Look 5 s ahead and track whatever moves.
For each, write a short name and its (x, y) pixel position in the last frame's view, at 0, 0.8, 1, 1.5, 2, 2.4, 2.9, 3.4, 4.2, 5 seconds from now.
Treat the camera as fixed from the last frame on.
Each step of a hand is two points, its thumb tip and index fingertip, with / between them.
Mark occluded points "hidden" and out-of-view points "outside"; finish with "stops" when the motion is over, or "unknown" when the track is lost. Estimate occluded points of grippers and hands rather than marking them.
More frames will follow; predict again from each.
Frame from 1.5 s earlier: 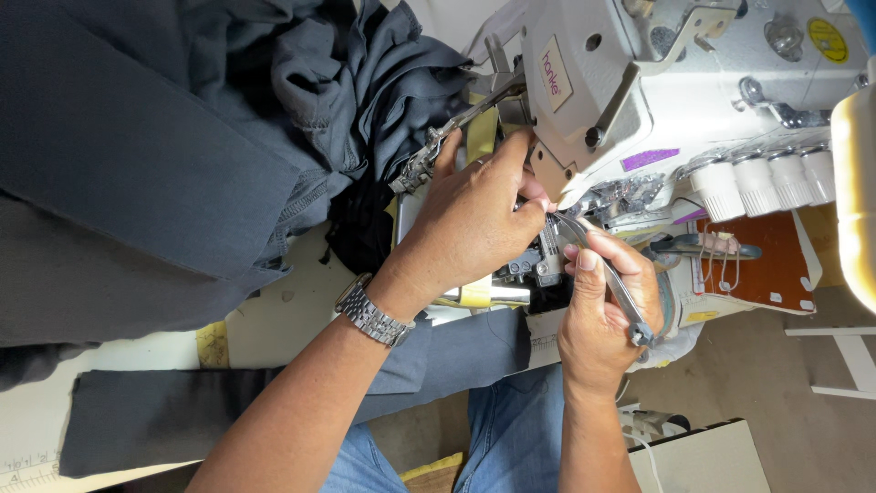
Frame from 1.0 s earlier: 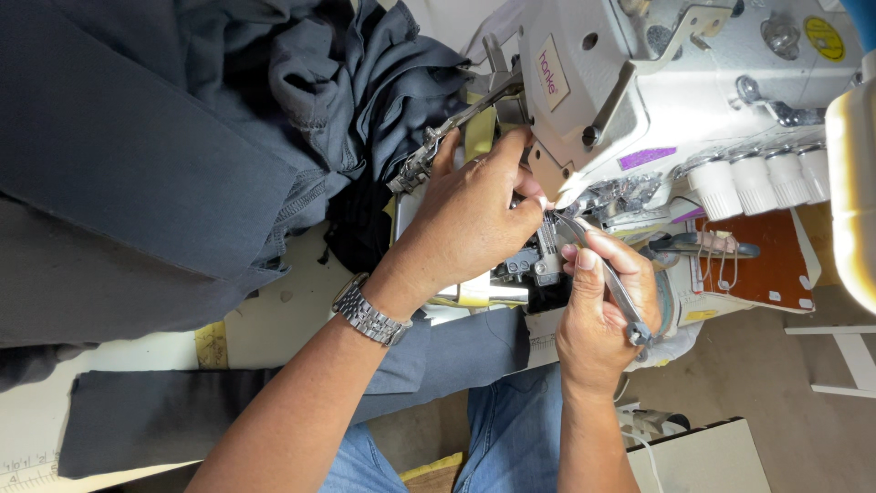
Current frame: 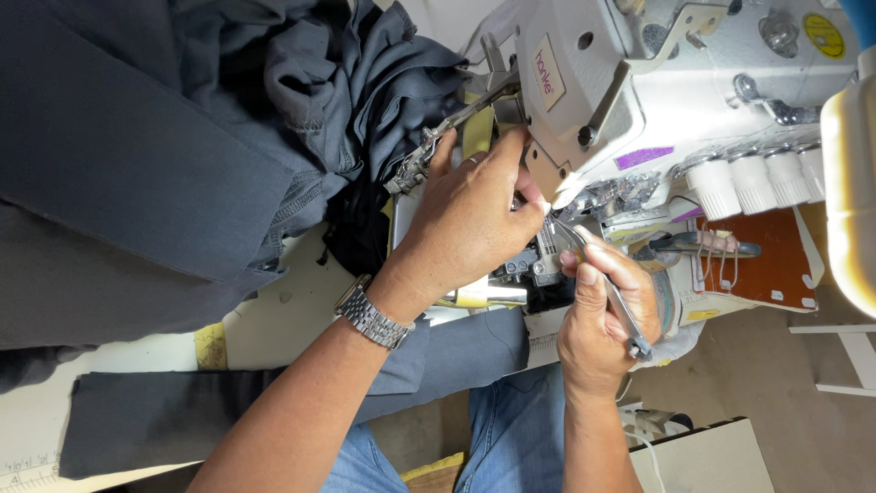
left hand: (529, 204)/(532, 145) (535, 209)/(537, 146) (536, 209)/(536, 144) (529, 201)/(532, 174) stops

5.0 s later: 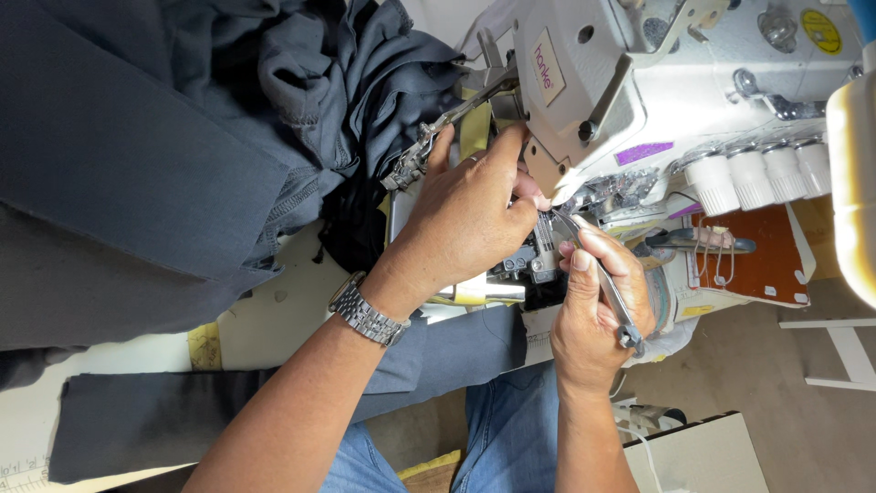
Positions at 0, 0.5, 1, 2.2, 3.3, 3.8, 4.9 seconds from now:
metal tweezers: (604, 278) (604, 277) (602, 276) (600, 276) (602, 276) (608, 281) (628, 337)
left hand: (518, 197)/(528, 170) (522, 198)/(531, 163) (526, 198)/(534, 163) (526, 200)/(529, 169) (524, 195)/(526, 168) (527, 196)/(530, 165) (606, 344)/(651, 323)
right hand: (587, 251)/(586, 236) (587, 252)/(587, 236) (585, 250)/(586, 235) (583, 250)/(583, 235) (583, 250)/(585, 236) (588, 254)/(589, 237) (591, 332)/(585, 354)

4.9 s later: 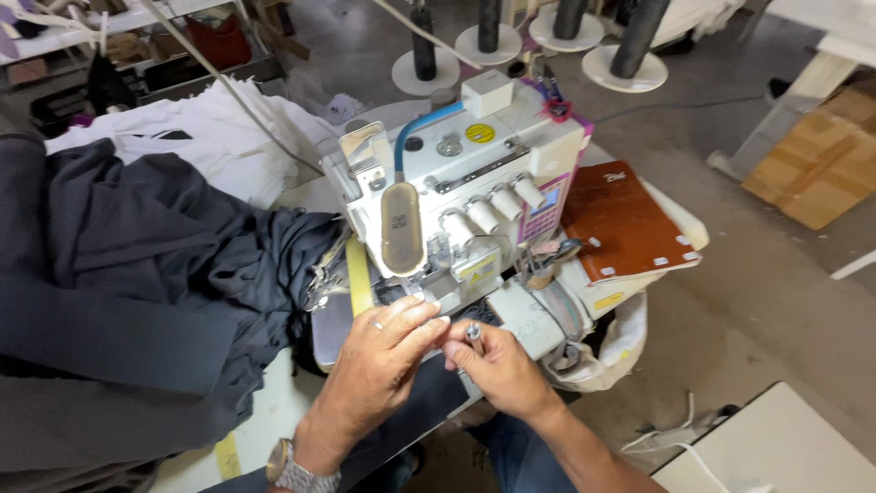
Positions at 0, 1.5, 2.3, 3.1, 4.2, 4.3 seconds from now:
metal tweezers: (474, 338) (569, 416) (540, 373) (629, 150) (457, 342) (464, 344)
blue thread snips: (546, 88) (524, 386) (504, 349) (563, 102) (548, 104) (548, 104)
left hand: (425, 345)/(445, 322) (424, 345)/(419, 356) (425, 354)/(423, 355) (421, 369)/(423, 371) (443, 399)/(449, 397) (426, 387)/(441, 385)
right hand: (447, 345)/(449, 361) (528, 403)/(516, 380) (504, 366)/(508, 335) (608, 74)/(589, 99) (421, 346)/(419, 352) (430, 350)/(427, 358)

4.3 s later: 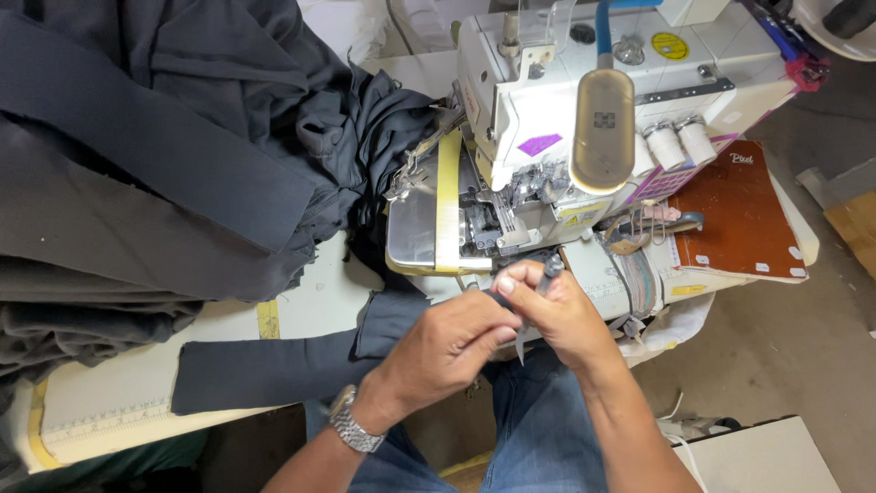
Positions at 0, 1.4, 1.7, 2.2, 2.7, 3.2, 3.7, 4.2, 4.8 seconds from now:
metal tweezers: (541, 288) (553, 325) (555, 325) (549, 321) (543, 317) (540, 318) (534, 322) (573, 272) (554, 242)
left hand: (507, 322)/(524, 324) (491, 261)/(502, 262) (493, 265)/(503, 270) (488, 262)/(502, 265) (495, 269)/(506, 268) (496, 271)/(507, 270) (484, 269)/(503, 267) (460, 226)/(458, 185) (485, 184)/(477, 132)
right hand: (501, 282)/(494, 289) (531, 317)/(533, 295) (533, 307)/(534, 289) (529, 304)/(528, 285) (526, 305)/(526, 285) (522, 305)/(521, 288) (516, 307)/(511, 295) (548, 257)/(551, 243) (534, 225)/(536, 216)

